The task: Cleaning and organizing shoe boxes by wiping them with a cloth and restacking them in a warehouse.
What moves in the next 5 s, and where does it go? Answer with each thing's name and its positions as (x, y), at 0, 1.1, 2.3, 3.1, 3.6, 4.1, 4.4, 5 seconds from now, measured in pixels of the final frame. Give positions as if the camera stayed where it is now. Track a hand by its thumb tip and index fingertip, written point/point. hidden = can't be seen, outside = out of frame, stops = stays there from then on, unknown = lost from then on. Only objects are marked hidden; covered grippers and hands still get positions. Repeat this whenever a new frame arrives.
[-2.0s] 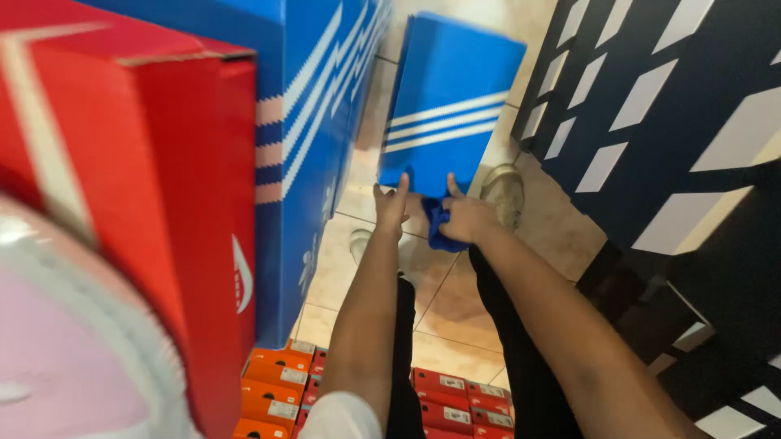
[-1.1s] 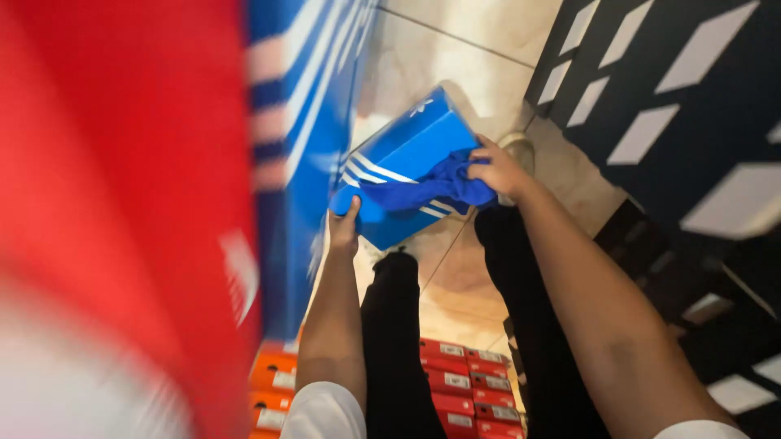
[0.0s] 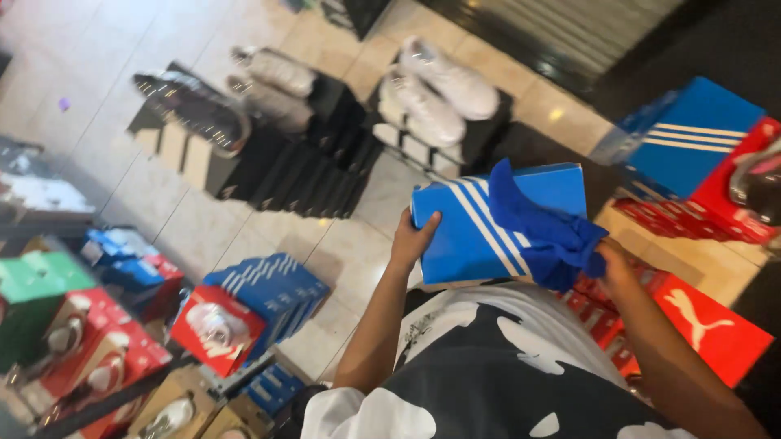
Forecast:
blue Adidas shoe box: (498, 227) (569, 182) (567, 171) (560, 178) (554, 180) (562, 170) (566, 165) (561, 174)
blue cleaning cloth: (549, 238) (575, 151) (620, 146) (636, 168) (630, 210) (552, 227) (629, 205) (583, 219)
left hand: (443, 212)/(417, 206) (510, 167)/(501, 155) (520, 141)/(501, 135) (509, 144)/(493, 137) (507, 139)/(488, 135) (504, 158)/(480, 142) (516, 155)/(486, 140) (512, 180)/(498, 151)
right hand: (588, 242)/(591, 239) (580, 178)/(585, 147) (603, 166)/(619, 145) (605, 190)/(633, 158) (619, 207)/(617, 207) (551, 214)/(553, 218) (634, 182)/(632, 203) (590, 193)/(591, 210)

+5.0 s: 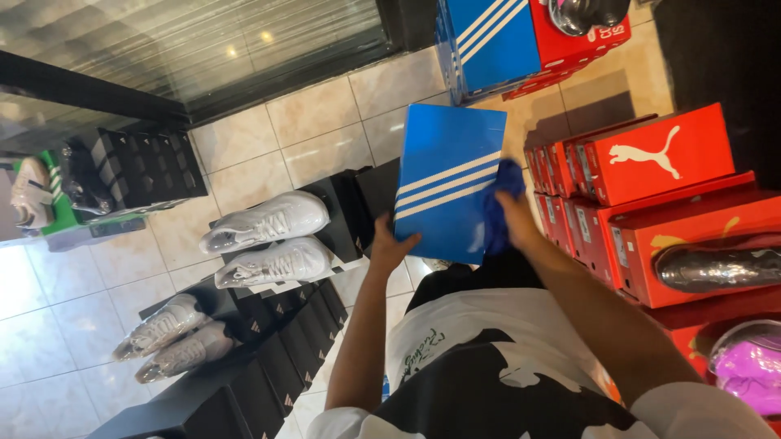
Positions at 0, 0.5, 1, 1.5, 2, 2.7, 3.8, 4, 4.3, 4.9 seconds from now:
blue Adidas shoe box: (449, 183) (430, 167) (437, 165) (454, 175) (460, 173) (400, 181) (394, 184) (392, 189) (391, 186) (445, 183)
blue cleaning cloth: (503, 205) (508, 229) (532, 218) (510, 161) (512, 147) (356, 182) (346, 164) (388, 251) (352, 158) (568, 196)
left hand: (421, 233)/(387, 214) (419, 204)/(395, 205) (431, 205)/(395, 193) (430, 209)/(405, 199) (430, 204)/(402, 202) (333, 237)/(320, 220) (321, 230)/(312, 213) (320, 231)/(313, 215) (321, 231)/(312, 214) (413, 192)/(377, 186)
right hand: (485, 187)/(501, 185) (515, 223)/(510, 227) (546, 193)/(539, 197) (493, 150)/(500, 145) (510, 127)/(506, 135) (364, 206)/(366, 187) (349, 192)/(352, 172) (407, 276)/(393, 255) (350, 185)/(355, 158) (562, 189)/(553, 184)

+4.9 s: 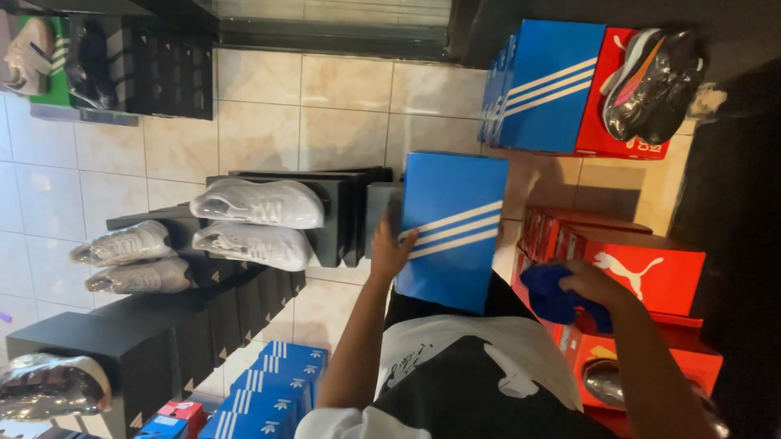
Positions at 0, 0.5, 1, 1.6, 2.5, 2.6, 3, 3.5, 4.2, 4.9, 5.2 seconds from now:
blue Adidas shoe box: (450, 232) (447, 231) (489, 206) (562, 88) (567, 79) (567, 80) (567, 80) (567, 80) hidden hidden hidden
blue cleaning cloth: (555, 295) (509, 309) (544, 301) (536, 194) (540, 182) (538, 202) (511, 299) (444, 323) outside outside outside
left hand: (418, 229)/(386, 207) (416, 228)/(402, 221) (454, 206)/(436, 192) (543, 78)/(515, 83) (524, 79)/(495, 71) (516, 102)/(508, 88) (450, 294)/(453, 284) (444, 327)/(407, 297) outside outside outside
right hand: (553, 288)/(546, 276) (477, 274)/(482, 255) (558, 277)/(550, 274) (557, 157)/(537, 169) (555, 155)/(540, 163) (553, 177)/(541, 181) (523, 270)/(525, 257) (430, 303)/(421, 283) outside/(326, 431) outside outside

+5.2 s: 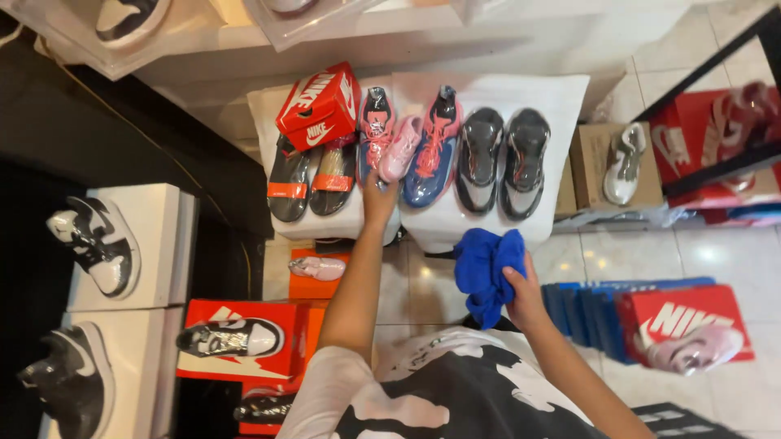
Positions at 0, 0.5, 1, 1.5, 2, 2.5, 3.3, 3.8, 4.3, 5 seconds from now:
blue cleaning cloth: (488, 273) (465, 182) (449, 97) (491, 87) (554, 78) (566, 59) (573, 42) (475, 138) (540, 95) (434, 176)
small pink Nike sneaker: (399, 148) (403, 130) (401, 103) (415, 85) (470, 54) (505, 95) (498, 91) (501, 99) (432, 110) (387, 102)
left hand: (396, 179)/(382, 170) (400, 164)/(390, 160) (408, 152)/(409, 139) (414, 131)/(421, 126) (441, 111)/(460, 98) (478, 132)/(489, 113) (453, 104)/(502, 112) (442, 125)/(471, 130) (417, 128)/(434, 133) (410, 144)/(395, 130)
right hand: (505, 267)/(514, 245) (478, 176)/(487, 155) (440, 114)/(459, 80) (473, 113)/(524, 97) (522, 108)/(589, 80) (542, 95)/(577, 66) (549, 87)/(575, 62) (459, 181)/(471, 172) (501, 115)/(541, 99) (429, 170)/(440, 155)

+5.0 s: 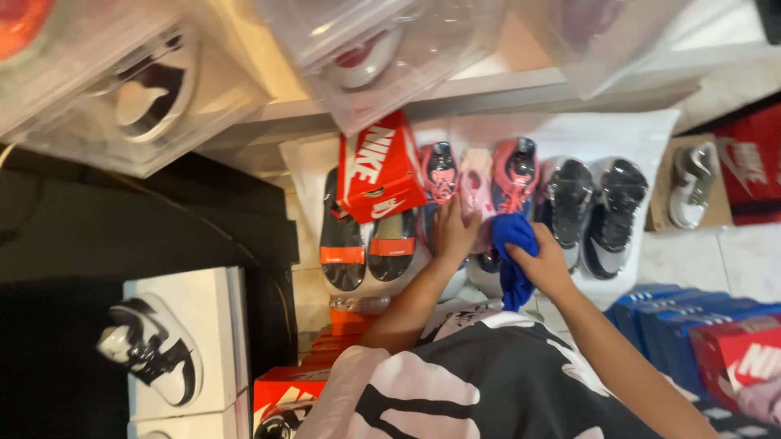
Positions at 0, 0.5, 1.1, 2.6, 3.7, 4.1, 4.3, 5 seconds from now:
blue cleaning cloth: (514, 254) (468, 224) (557, 285) outside outside outside outside outside
small red Nike shoe box: (378, 167) (383, 171) (507, 243) outside outside outside outside outside
left hand: (479, 213)/(458, 195) (351, 171)/(339, 178) (471, 292)/(451, 255) outside outside outside outside outside
right hand: (508, 248)/(516, 227) (489, 210)/(487, 193) (522, 348)/(505, 302) outside outside outside outside outside

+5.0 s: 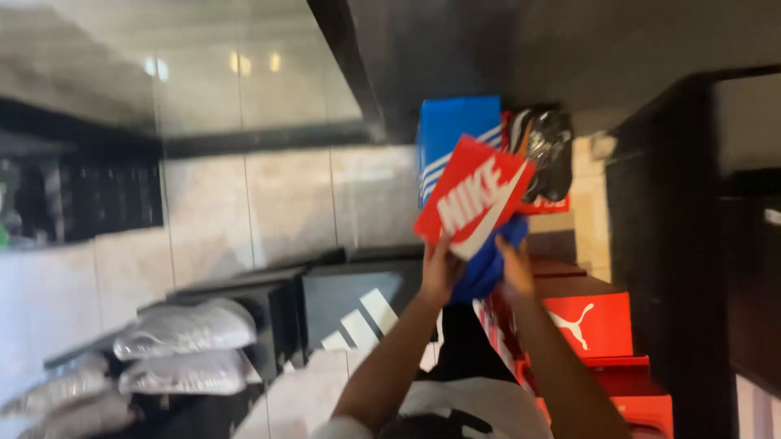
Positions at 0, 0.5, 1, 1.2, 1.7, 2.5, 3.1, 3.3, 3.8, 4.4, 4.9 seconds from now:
blue cleaning cloth: (491, 260) (496, 197) (523, 199) (544, 237) (356, 434) outside outside outside outside outside outside
small red Nike shoe box: (475, 198) (465, 155) (475, 155) (472, 162) (472, 162) hidden hidden hidden hidden hidden hidden
left hand: (452, 231)/(437, 228) (459, 193)/(451, 201) (461, 196)/(459, 208) (456, 247)/(454, 239) outside/(329, 416) outside outside outside outside outside outside
right hand: (493, 226)/(513, 221) (488, 178)/(507, 173) (521, 177)/(549, 181) (548, 223)/(573, 215) outside/(355, 395) outside outside outside outside outside outside

